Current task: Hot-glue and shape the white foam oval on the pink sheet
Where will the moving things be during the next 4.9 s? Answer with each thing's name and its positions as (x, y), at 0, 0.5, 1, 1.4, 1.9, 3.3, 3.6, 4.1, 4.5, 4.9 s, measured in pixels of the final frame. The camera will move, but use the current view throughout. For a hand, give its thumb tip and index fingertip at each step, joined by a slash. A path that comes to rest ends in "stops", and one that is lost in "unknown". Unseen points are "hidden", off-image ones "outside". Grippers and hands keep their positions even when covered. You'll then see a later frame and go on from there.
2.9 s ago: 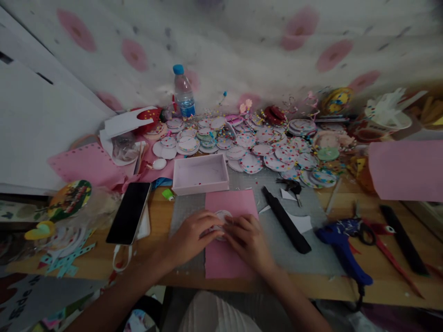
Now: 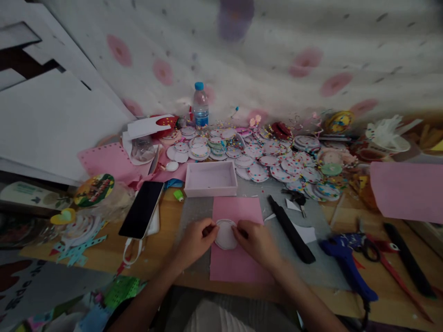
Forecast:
white foam oval: (226, 234) (227, 232) (226, 233) (228, 223) (229, 225) (227, 232) (229, 234) (238, 227) (240, 224) (240, 224)
shallow white box of beads: (210, 178) (210, 178) (210, 178) (210, 178) (210, 178) (210, 178) (210, 178) (210, 178) (216, 185) (221, 183)
blue hot glue gun: (346, 260) (346, 260) (346, 260) (346, 260) (346, 260) (346, 260) (346, 260) (346, 260) (346, 260) (347, 249)
left hand: (219, 228)/(218, 233) (220, 228)/(219, 235) (221, 226)/(217, 236) (218, 225)/(214, 235) (216, 224)/(215, 224) (231, 249)/(232, 217) (232, 243)/(238, 220) (189, 211)/(191, 201) (192, 199)/(199, 199) (201, 197)/(207, 198)
right hand: (234, 228)/(241, 239) (234, 225)/(241, 237) (236, 227)/(241, 238) (239, 222)/(242, 234) (241, 222)/(243, 234) (235, 252)/(233, 246) (235, 251)/(236, 244) (245, 241)/(235, 238) (278, 251)/(270, 244) (347, 260)/(345, 248)

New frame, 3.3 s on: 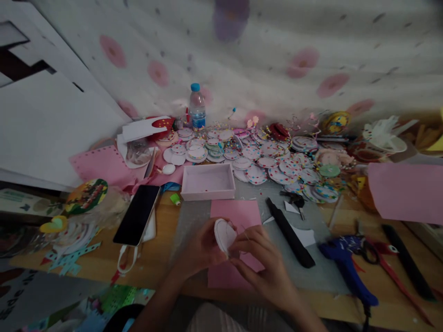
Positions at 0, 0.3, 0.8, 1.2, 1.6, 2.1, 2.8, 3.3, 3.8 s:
white foam oval: (225, 237) (226, 239) (236, 231) (238, 228) stops
shallow white box of beads: (208, 182) (208, 182) (208, 182) (213, 189) (219, 187) (220, 184) stops
blue hot glue gun: (346, 264) (346, 264) (346, 264) (346, 264) (347, 253) (346, 256) (331, 255) stops
large pink paper sheet: (407, 192) (407, 192) (407, 192) (407, 192) (407, 192) (407, 192) (407, 192) (407, 192) (417, 188)
left hand: (228, 258)/(230, 223) (230, 251)/(235, 225) (185, 217)/(188, 206) (188, 204)/(196, 204) (198, 202)/(203, 203) (205, 202)/(209, 194) (206, 208)/(212, 200) (203, 209)/(208, 202) (198, 214)/(203, 206)
right hand: (233, 259)/(230, 254) (232, 259)/(233, 251) (243, 247)/(233, 243) (277, 257)/(268, 250) (346, 265)/(344, 252) (353, 269)/(351, 252) (338, 213)/(333, 215) (337, 207)/(340, 210) (353, 185)/(358, 184)

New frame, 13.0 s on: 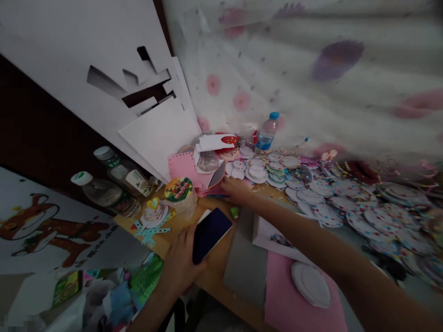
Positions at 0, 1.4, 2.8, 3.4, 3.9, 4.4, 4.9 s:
shallow white box of beads: (280, 238) (280, 238) (280, 238) (277, 203) (279, 208) (300, 231) (314, 239)
black smartphone: (210, 234) (203, 239) (226, 236) (227, 229) stops
white power bank: (204, 221) (200, 254) hidden hidden (208, 248) stops
milk tea cup with green printed lid: (181, 196) (102, 203) (192, 197) stops
pink foam sheet: (232, 187) (235, 183) (235, 183) (235, 183) (235, 183) (235, 183) (241, 183)
left hand: (200, 255)/(197, 224) (129, 211)/(61, 177) (259, 234)/(258, 220) (270, 225)/(265, 223) (272, 229)/(267, 229) (287, 246)/(291, 251) (244, 193)/(247, 189)
right hand: (225, 196)/(221, 187) (178, 240)/(181, 233) outside outside unknown

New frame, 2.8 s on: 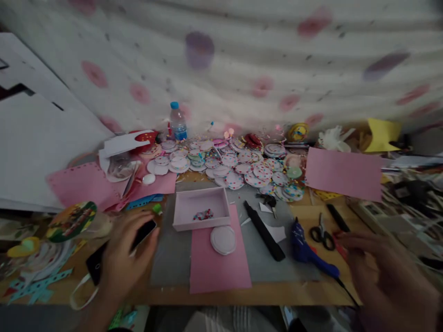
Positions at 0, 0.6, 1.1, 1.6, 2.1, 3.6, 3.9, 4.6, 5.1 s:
shallow white box of beads: (201, 207) (183, 193) (184, 197) (212, 208) (220, 212) stops
blue hot glue gun: (307, 251) (305, 246) (300, 240) (294, 234) (298, 238) stops
pink foam sheet: (154, 184) (154, 184) (154, 184) (154, 184) (157, 184) (139, 178) (149, 178) (147, 177) (149, 183)
left hand: (157, 232)/(153, 218) (176, 216)/(174, 215) (178, 219)/(176, 220) (202, 225)/(205, 228) (162, 193)/(165, 188) (151, 172)/(146, 173) (178, 175)/(177, 157) (178, 167)/(168, 163) (214, 169)/(213, 172)
right hand: (345, 247)/(336, 243) (322, 261)/(307, 242) unknown

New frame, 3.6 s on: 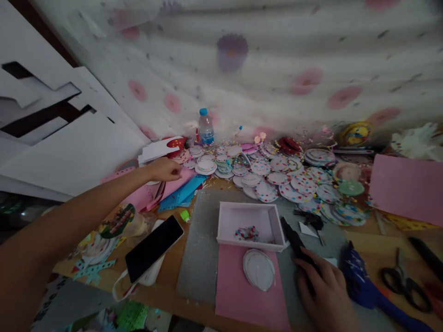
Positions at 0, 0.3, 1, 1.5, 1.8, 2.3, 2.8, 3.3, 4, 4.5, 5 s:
pink foam sheet: (170, 182) (178, 182) (177, 181) (177, 186) stops
left hand: (180, 177)/(176, 177) (205, 180)/(204, 162) (205, 172)/(195, 167) (243, 176)/(241, 179) (240, 161)/(240, 165) (244, 175)/(245, 176) (245, 168)/(244, 167) (242, 179)/(243, 178) unknown
right hand: (299, 272)/(295, 261) (299, 270)/(294, 260) (300, 269)/(294, 260) (299, 268)/(294, 259) (300, 268)/(294, 260) (301, 269)/(294, 260) (299, 205)/(293, 199) (307, 174)/(307, 170) (282, 189)/(279, 189) (171, 192)/(158, 192) (186, 148)/(185, 148)

